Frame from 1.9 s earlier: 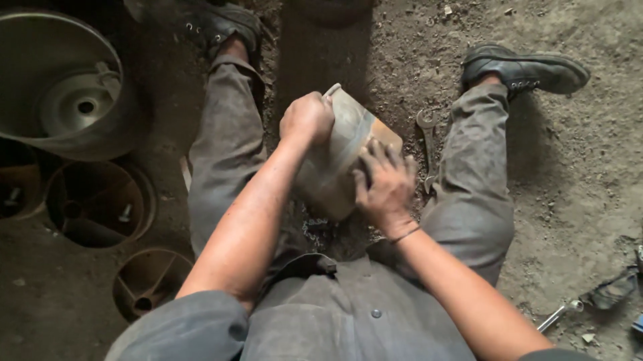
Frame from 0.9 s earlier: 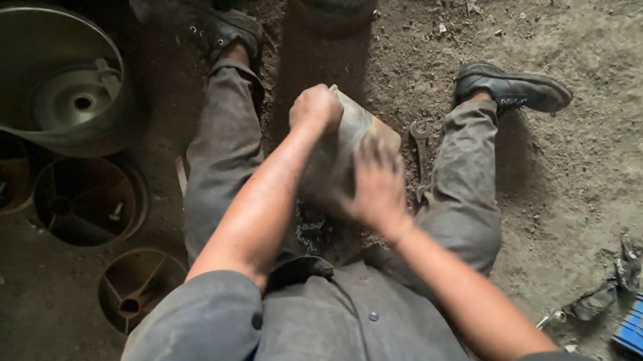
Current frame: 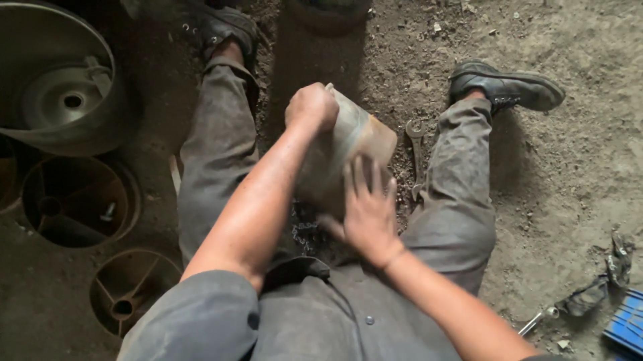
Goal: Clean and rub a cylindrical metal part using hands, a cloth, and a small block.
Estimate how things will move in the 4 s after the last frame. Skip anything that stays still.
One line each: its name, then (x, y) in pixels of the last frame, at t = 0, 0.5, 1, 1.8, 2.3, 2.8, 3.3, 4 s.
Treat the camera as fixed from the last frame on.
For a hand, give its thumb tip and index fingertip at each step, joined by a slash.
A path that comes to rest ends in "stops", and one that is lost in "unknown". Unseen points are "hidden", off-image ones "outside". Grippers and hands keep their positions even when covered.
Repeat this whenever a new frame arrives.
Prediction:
rusty cylindrical metal drum: (340, 150) (339, 151) (341, 152) (339, 151) (340, 156) (335, 168) (334, 173) (333, 179)
left hand: (332, 91)/(324, 99) (331, 90)/(322, 99) (334, 92)/(324, 102) (329, 89)/(320, 102) (325, 104)/(319, 112) (317, 134)/(308, 146) (315, 135)/(306, 149) (316, 151)/(308, 164)
right hand: (322, 206)/(358, 150) (327, 218)/(357, 163) (339, 189)/(370, 143) (342, 207)/(374, 155) (345, 187)/(374, 143) (349, 176)/(374, 138) (348, 163)/(369, 141) (371, 141)/(362, 160)

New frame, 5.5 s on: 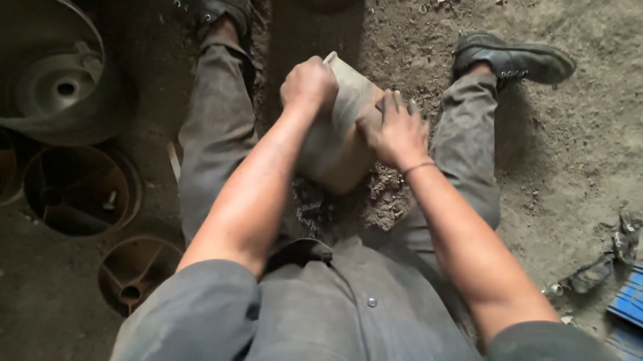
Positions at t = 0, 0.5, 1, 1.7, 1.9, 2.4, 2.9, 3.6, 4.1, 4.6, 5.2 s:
rusty cylindrical metal drum: (339, 125) (345, 127) (345, 125) (345, 126) (344, 125) (341, 128) (336, 123) (359, 92) (350, 107) stops
small flat brown sanding block: hidden hidden hidden hidden hidden hidden hidden (430, 96) (328, 7) (317, 36) (243, 9)
dark blue patterned cloth: (311, 211) (311, 211) (311, 211) (311, 211) (311, 211) (311, 211) (311, 211) (311, 211) (311, 211) (322, 195) (363, 198)
left hand: (324, 66)/(322, 74) (324, 69)/(321, 70) (323, 54)/(319, 66) (325, 54)/(320, 66) (326, 56)/(322, 70) (328, 59)/(322, 68) (326, 58)/(318, 68) (330, 104)/(326, 98) (326, 24)/(326, 24) (312, 48)/(317, 41) (242, 29)/(248, 28)
right hand: (359, 121)/(390, 89) (342, 173)/(379, 124) (337, 184)/(374, 131) (336, 174)/(372, 123) (337, 168)/(368, 115) (336, 139)/(376, 96) (366, 91)/(380, 91) (452, 92)/(440, 91) (359, 197)/(352, 188) (325, 205)/(328, 199) (374, 179)/(379, 172)

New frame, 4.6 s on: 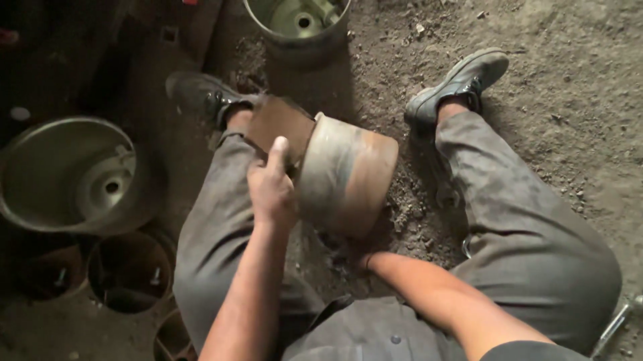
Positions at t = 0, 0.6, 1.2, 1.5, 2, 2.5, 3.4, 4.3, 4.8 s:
rusty cylindrical metal drum: (346, 176) (346, 176) (346, 176) (346, 176) (346, 176) (334, 116) (314, 60) (294, 98) (293, 112)
small flat brown sanding block: (280, 127) (199, 142) hidden hidden hidden (260, 97) outside (244, 33) (281, 34)
dark blue patterned cloth: (337, 246) (345, 306) outside outside (478, 260) (365, 62) (227, 21) (327, 13) (341, 59)
left hand: (277, 139)/(283, 130) (200, 158)/(209, 151) outside outside (73, 168)/(109, 160) (269, 106)/(281, 119) outside (242, 39)/(241, 64) (274, 38)/(264, 46)
right hand: (344, 253)/(347, 246) (369, 238)/(374, 227) unknown

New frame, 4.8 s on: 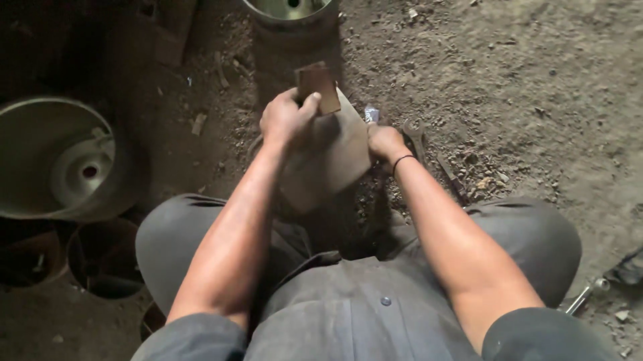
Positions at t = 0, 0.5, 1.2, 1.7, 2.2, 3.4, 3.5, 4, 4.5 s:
rusty cylindrical metal drum: (323, 152) (333, 116) (324, 114) (315, 119) (306, 144) (312, 114) (308, 120) (302, 129) (317, 137)
small flat brown sanding block: (318, 88) (282, 59) (273, 56) (254, 73) (294, 65) (252, 65) (250, 66) (240, 101) (277, 77)
dark blue patterned cloth: (372, 117) (399, 112) (347, 78) (357, 87) (358, 150) (335, 99) (330, 103) (359, 110) (293, 119)
left hand: (312, 94)/(301, 96) (282, 67)/(277, 68) (272, 64)/(272, 85) (249, 77)/(252, 97) (289, 74)/(272, 78) (253, 73)/(254, 85) (255, 75)/(255, 89) (244, 105)/(242, 116) (275, 91)/(268, 101)
right hand: (371, 121)/(376, 136) (407, 92)/(401, 98) (354, 107)/(361, 94) (351, 120)/(362, 100) (355, 140)/(348, 150) (317, 153)/(332, 113) (320, 142)/(329, 104) (358, 110)/(359, 123) (302, 152)/(293, 142)

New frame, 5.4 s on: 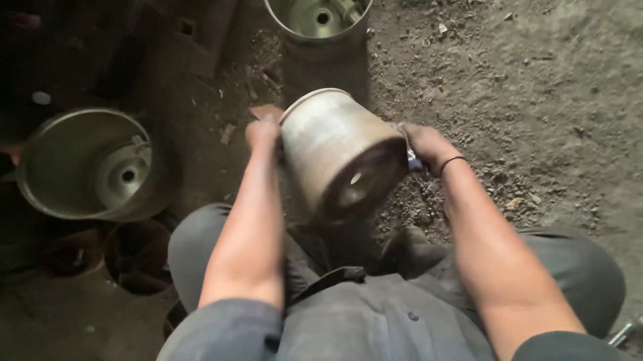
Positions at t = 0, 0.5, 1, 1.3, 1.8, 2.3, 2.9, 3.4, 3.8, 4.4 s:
rusty cylindrical metal drum: (340, 155) (333, 151) (327, 144) (333, 146) (330, 146) (332, 143) (332, 137) (329, 127) (333, 141) (364, 143)
small flat brown sanding block: (266, 113) (255, 117) (254, 117) (255, 120) (257, 113) (252, 120) (254, 115) (248, 116) (258, 113) (313, 84)
dark blue patterned cloth: (412, 158) (415, 109) (373, 84) (350, 110) (383, 90) (377, 217) (395, 140) (399, 115) (343, 164) hidden
left hand: (269, 113)/(271, 129) (261, 120)/(261, 131) (261, 124)/(261, 136) (261, 121)/(261, 132) (263, 115)/(262, 126) (260, 122)/(260, 133) (261, 121)/(266, 125) (259, 128)/(259, 134) (264, 117)/(264, 126) (316, 101)/(304, 107)
right hand: (394, 127)/(386, 141) (404, 114)/(407, 117) (358, 108)/(364, 104) (337, 140)/(338, 128) (367, 107)/(368, 91) (371, 173)/(375, 168) (385, 172)/(380, 169) (381, 144)/(390, 135) (374, 150)/(368, 134) (414, 121)/(397, 125)

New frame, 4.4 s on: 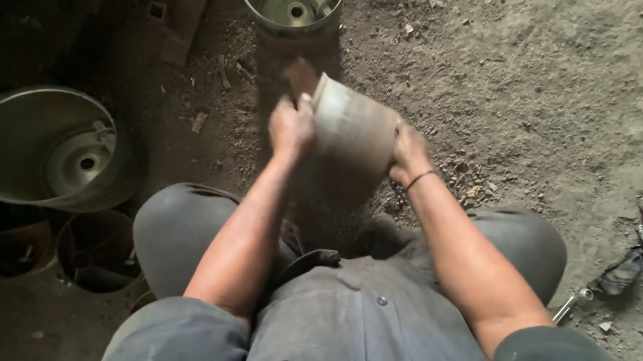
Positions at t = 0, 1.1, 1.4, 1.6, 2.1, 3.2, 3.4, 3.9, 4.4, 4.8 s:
rusty cylindrical metal drum: (349, 138) (323, 133) (323, 133) (323, 133) (323, 133) (327, 128) (326, 124) (326, 125) (322, 132) (321, 130)
small flat brown sanding block: (300, 78) (325, 103) (334, 110) (339, 107) (550, 11) (415, 72) (372, 118) (394, 113) (376, 120) (358, 117)
dark blue patterned cloth: hidden (348, 144) (338, 158) (332, 152) (325, 127) (302, 97) stops
left hand: (303, 95)/(290, 101) (312, 107)/(313, 117) (328, 118)/(318, 116) (333, 147)/(320, 115) (313, 116)/(309, 101) (281, 90)/(283, 90) (283, 90)/(283, 89) (291, 92)/(281, 94) (295, 100)/(281, 99) (295, 99)/(282, 98)
right hand: (396, 121)/(381, 124) (329, 169)/(327, 159) (341, 120)/(328, 130) (346, 116)/(332, 123) (476, 52)/(482, 45) (418, 100)/(409, 111) (394, 123)/(394, 130) (401, 131)/(405, 139) (384, 134)/(392, 140) (361, 126)/(366, 119)

